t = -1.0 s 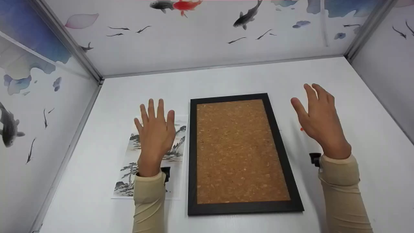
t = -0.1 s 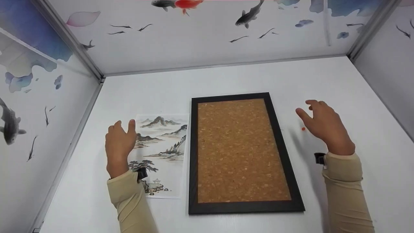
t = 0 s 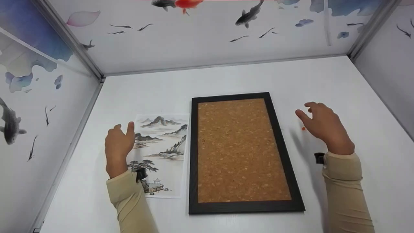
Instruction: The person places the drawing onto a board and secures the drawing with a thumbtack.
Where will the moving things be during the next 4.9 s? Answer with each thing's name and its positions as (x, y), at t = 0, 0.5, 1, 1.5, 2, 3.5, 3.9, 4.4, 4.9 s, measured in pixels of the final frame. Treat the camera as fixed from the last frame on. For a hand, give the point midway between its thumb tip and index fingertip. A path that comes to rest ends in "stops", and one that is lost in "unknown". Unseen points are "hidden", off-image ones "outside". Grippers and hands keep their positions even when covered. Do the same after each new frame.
ink landscape drawing on paper: (156, 153) (156, 153) (156, 153) (156, 153) (154, 146) (166, 91) (206, 99) (233, 116) (236, 128)
small orange-red thumbtack: (303, 129) hidden hidden hidden (301, 126) (302, 92) (292, 85) (268, 84) (254, 87)
left hand: (130, 125) (134, 137) (138, 144) (134, 143) (129, 136) (141, 102) (178, 104) (203, 114) (210, 123)
right hand: (302, 109) (302, 117) (302, 126) (305, 132) (305, 128) (305, 92) (295, 86) (271, 85) (256, 89)

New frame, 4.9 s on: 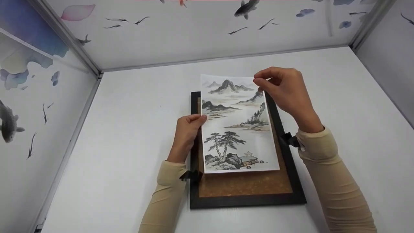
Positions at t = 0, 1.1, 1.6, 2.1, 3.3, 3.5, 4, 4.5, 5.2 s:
ink landscape drawing on paper: (236, 122) (238, 135) stops
small orange-red thumbtack: (254, 79) (235, 86) (231, 86) (230, 90) (233, 98) stops
left hand: (210, 117) (211, 125) (218, 137) (220, 154) stops
right hand: (256, 81) (237, 89) (233, 88) (234, 91) (236, 98) (237, 99) stops

